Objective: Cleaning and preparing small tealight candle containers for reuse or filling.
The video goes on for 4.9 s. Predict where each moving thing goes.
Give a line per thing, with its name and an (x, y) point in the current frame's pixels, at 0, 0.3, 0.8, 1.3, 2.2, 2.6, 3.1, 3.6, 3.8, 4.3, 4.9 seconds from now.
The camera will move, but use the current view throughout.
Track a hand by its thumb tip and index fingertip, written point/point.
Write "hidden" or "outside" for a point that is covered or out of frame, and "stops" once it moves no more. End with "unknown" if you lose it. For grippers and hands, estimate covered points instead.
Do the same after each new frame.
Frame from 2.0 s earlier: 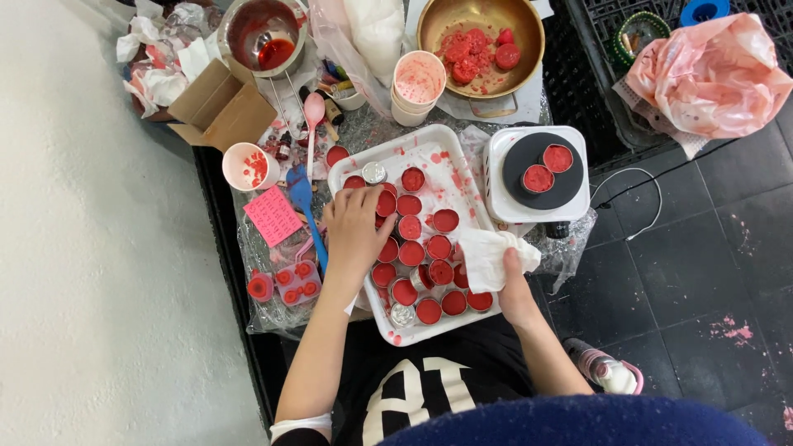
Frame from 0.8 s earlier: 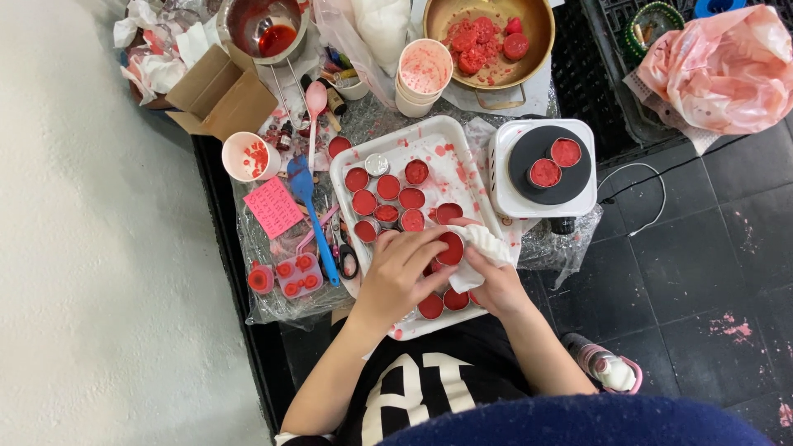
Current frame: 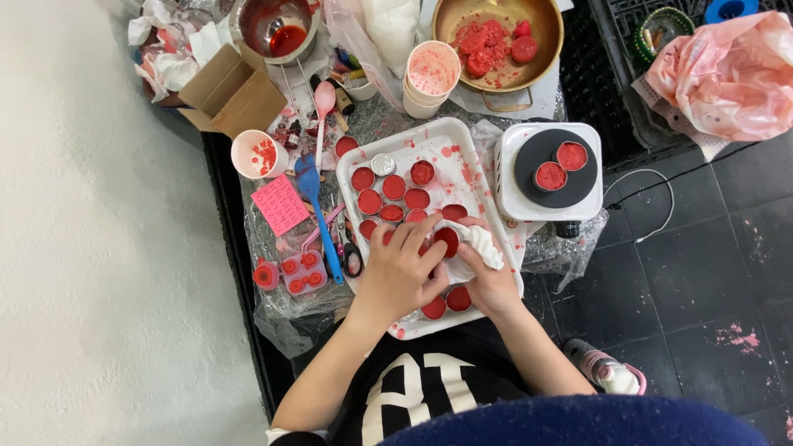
white tissue: (478, 244) (472, 241) (471, 239) (477, 236) (448, 240) (462, 237) (468, 247) (467, 245) (458, 243) (460, 246) (452, 263)
tealight tin with red wax: (445, 242) (445, 235) (450, 226) (454, 227) (425, 239) (432, 241) (438, 253) (436, 254) (427, 255) (405, 257) (411, 270)
left hand: (441, 262)/(437, 247) (436, 254)/(432, 245) (476, 175)/(477, 162) (474, 97)/(486, 82) (430, 250)/(416, 228) (436, 260)/(416, 225) (442, 281)/(428, 238) (439, 276)/(420, 243) (430, 276)/(416, 245) (402, 267)/(391, 242) (401, 280)/(400, 258)
right hand: (461, 247)/(461, 221) (461, 237)/(458, 213) (471, 229)/(462, 214) (467, 229)/(460, 210) (455, 231)/(440, 224) (463, 229)/(452, 212) (463, 237)/(456, 223) (466, 235)/(457, 222) (457, 241)/(452, 225) (460, 254)/(440, 230) (427, 279)/(424, 267)

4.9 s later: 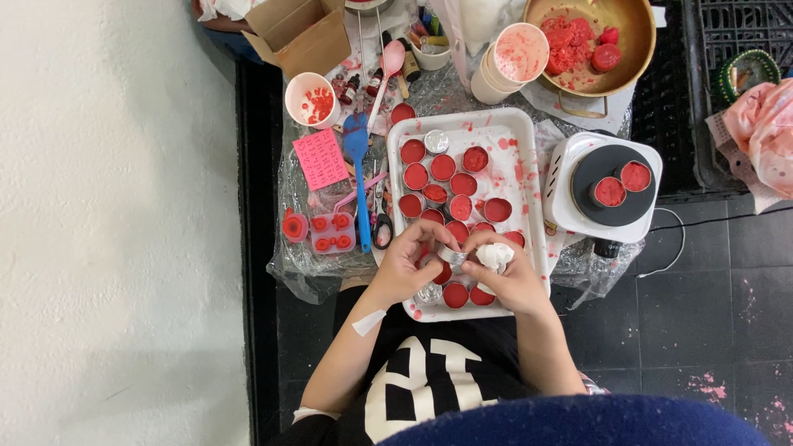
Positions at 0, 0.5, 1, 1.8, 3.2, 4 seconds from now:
white tissue: (494, 259) (498, 256) (501, 259) (504, 255) (481, 231) (503, 244)
tealight tin with red wax: (451, 256) (456, 242) (458, 243) (461, 241) (455, 239) (449, 228)
left hand: (439, 264)/(446, 242) (460, 258)/(456, 225) (464, 264)/(457, 224) (463, 260)/(453, 226) (457, 251)/(454, 232) (450, 242)/(449, 232)
right hand: (464, 269)/(465, 256) (467, 255)/(467, 250) (469, 260)/(469, 255) (476, 255)/(476, 252) (492, 242)/(495, 198) (516, 231)/(515, 217)

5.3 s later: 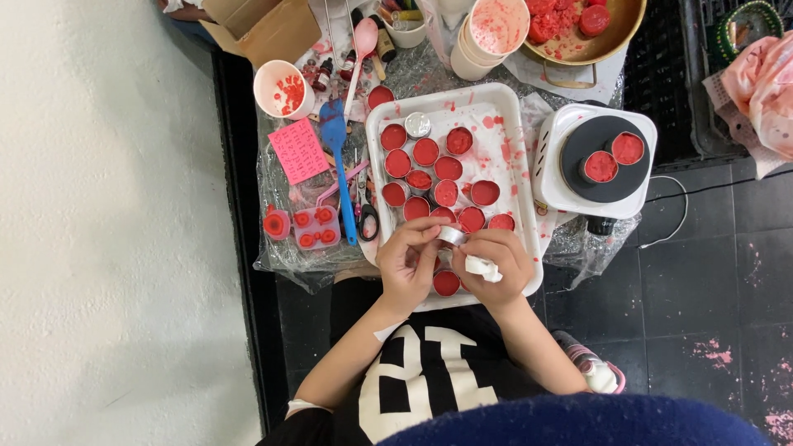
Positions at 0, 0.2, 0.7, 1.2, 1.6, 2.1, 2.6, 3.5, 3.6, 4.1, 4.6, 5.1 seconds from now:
white tissue: (483, 268) (480, 278) (491, 212) (498, 165) stops
tealight tin with red wax: (452, 235) (450, 241) (382, 240) (324, 230) (325, 232) (329, 223) (325, 218) (378, 189) (384, 186) (416, 168) (431, 214) (432, 230)
thin pink stick tool: (342, 182) (342, 182) (342, 182) (342, 182) (354, 151) (369, 112) (435, 164) (465, 183) (475, 193) (492, 222) (498, 242) (496, 250)
paper cup with red wax bits: (281, 90) (281, 90) (281, 90) (281, 90) (281, 90) (281, 90) (281, 90) (389, 80) (409, 67) (418, 65) stops
left hand: (435, 239)/(435, 232) (436, 240)/(436, 234) (386, 229)/(382, 221) (321, 226)/(313, 213) (326, 228)/(317, 213) (328, 221)/(319, 206) (316, 208)/(330, 186) (377, 113)/(380, 103) (394, 99)/(400, 90) (431, 183)/(415, 138) (448, 230)/(431, 191) (448, 232)/(428, 204)
right hand: (458, 245)/(470, 244) (454, 249)/(466, 250) (478, 221)/(481, 190) (363, 180)/(356, 166) (373, 162)/(365, 152) (379, 113)/(386, 108) (436, 142)/(424, 154) (461, 202)/(447, 171) (466, 214)/(465, 176) (479, 219)/(476, 216) (471, 239)/(493, 232) (470, 240)/(496, 241)

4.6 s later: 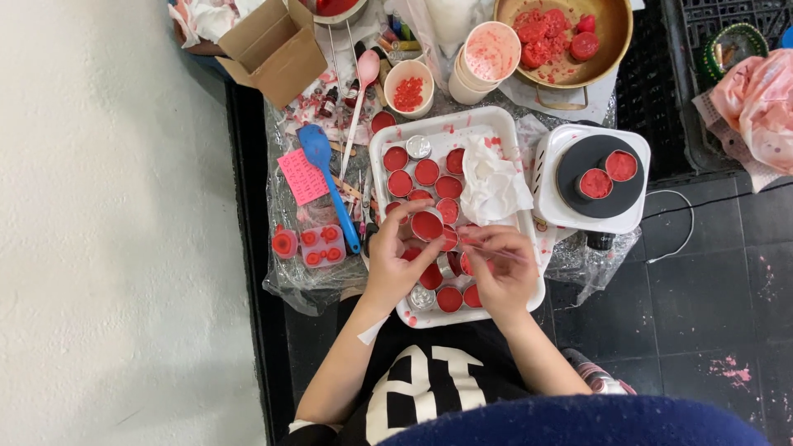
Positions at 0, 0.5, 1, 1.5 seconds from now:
tealight tin with red wax: (426, 225) (427, 241) (419, 245) (415, 240)
thin pink stick tool: (492, 251) (489, 258) (493, 268) (484, 255)
left hand: (443, 241)/(426, 204) (442, 242)/(422, 215) (439, 243)/(414, 222) (436, 253)/(405, 233)
right hand: (466, 249)/(487, 241) (465, 250)/(489, 250) (465, 256)/(489, 258) (463, 259)/(482, 249)

